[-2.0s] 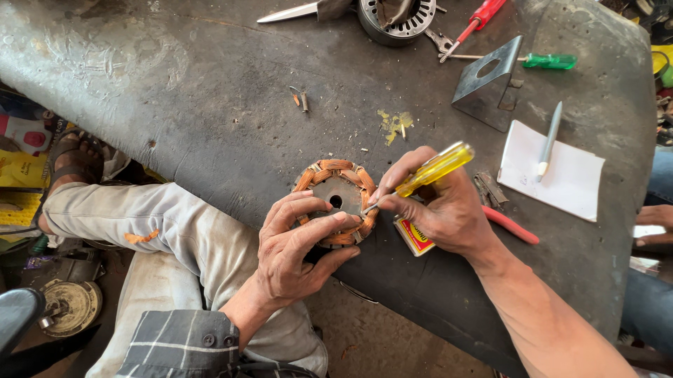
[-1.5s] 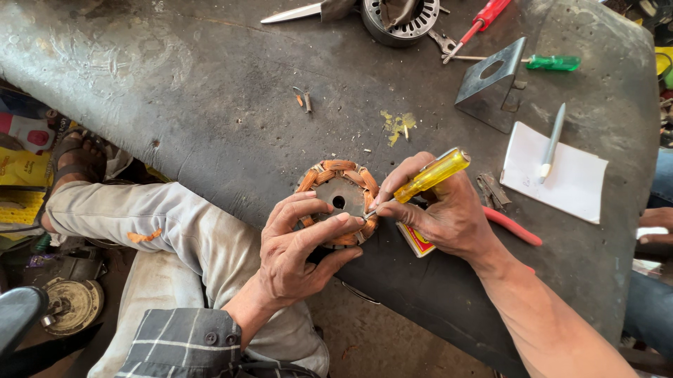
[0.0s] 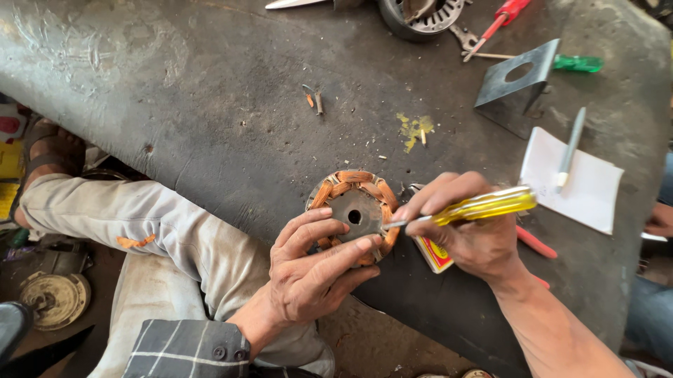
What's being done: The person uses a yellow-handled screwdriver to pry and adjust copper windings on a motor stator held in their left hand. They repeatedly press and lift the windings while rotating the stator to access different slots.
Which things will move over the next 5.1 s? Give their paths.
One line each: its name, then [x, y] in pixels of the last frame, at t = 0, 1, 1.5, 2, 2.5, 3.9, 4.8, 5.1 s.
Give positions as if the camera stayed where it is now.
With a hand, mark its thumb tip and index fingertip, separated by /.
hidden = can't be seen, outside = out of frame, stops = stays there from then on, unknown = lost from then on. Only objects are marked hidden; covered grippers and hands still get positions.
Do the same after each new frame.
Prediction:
yellow-handled screwdriver: [465, 210] [482, 200] [477, 203] [371, 261] [376, 254] [402, 272] [433, 267] [425, 240]
left hand: [377, 271]/[366, 240] [321, 240]/[312, 193] [293, 256]/[274, 203] [295, 259]/[281, 206] [299, 257]/[284, 205] unknown
right hand: [417, 230]/[433, 207] [442, 191]/[460, 183] [439, 192]/[455, 186] [356, 236]/[373, 228] [363, 221]/[374, 221] [378, 239]/[398, 239] [414, 226]/[427, 223] [423, 209]/[417, 200]

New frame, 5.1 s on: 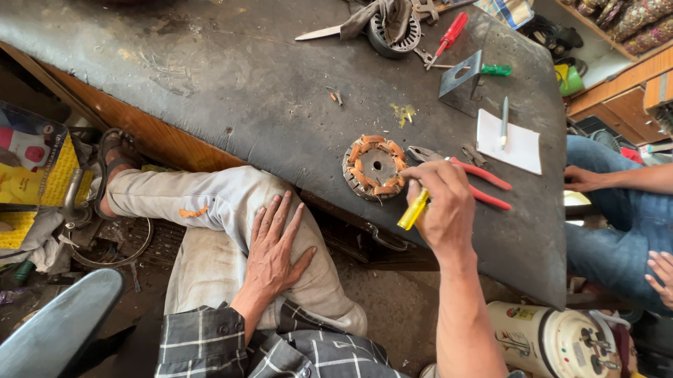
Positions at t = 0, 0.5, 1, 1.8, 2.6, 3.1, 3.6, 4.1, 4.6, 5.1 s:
yellow-handled screwdriver: [419, 204] [461, 184] [431, 136] [431, 163] [429, 165] [425, 164] stops
left hand: [314, 250]/[300, 203] [314, 250]/[300, 203] [309, 255]/[296, 209] [301, 273]/[287, 229] stops
right hand: [413, 181]/[408, 174] [440, 160]/[428, 156] [405, 162]/[405, 143] [402, 195]/[403, 174] [401, 197]/[401, 176] [403, 198]/[398, 179] stops

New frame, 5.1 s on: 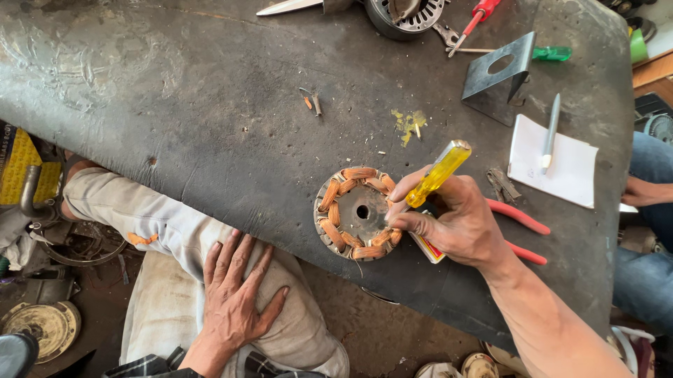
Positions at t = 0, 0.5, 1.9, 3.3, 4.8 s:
yellow-handled screwdriver: [429, 183] [433, 165] [404, 151] [390, 219] [403, 221]
round motor stator with copper windings: [360, 213] [360, 213] [350, 203] [347, 200] [352, 200]
left hand: [285, 290]/[269, 244] [282, 284]/[268, 238] [333, 212]/[322, 146] [349, 207]/[324, 145] [351, 209]/[309, 134]
right hand: [400, 225]/[397, 199] [401, 207]/[401, 177] [378, 194]/[374, 165] [356, 206]/[362, 197] [365, 211]/[365, 199]

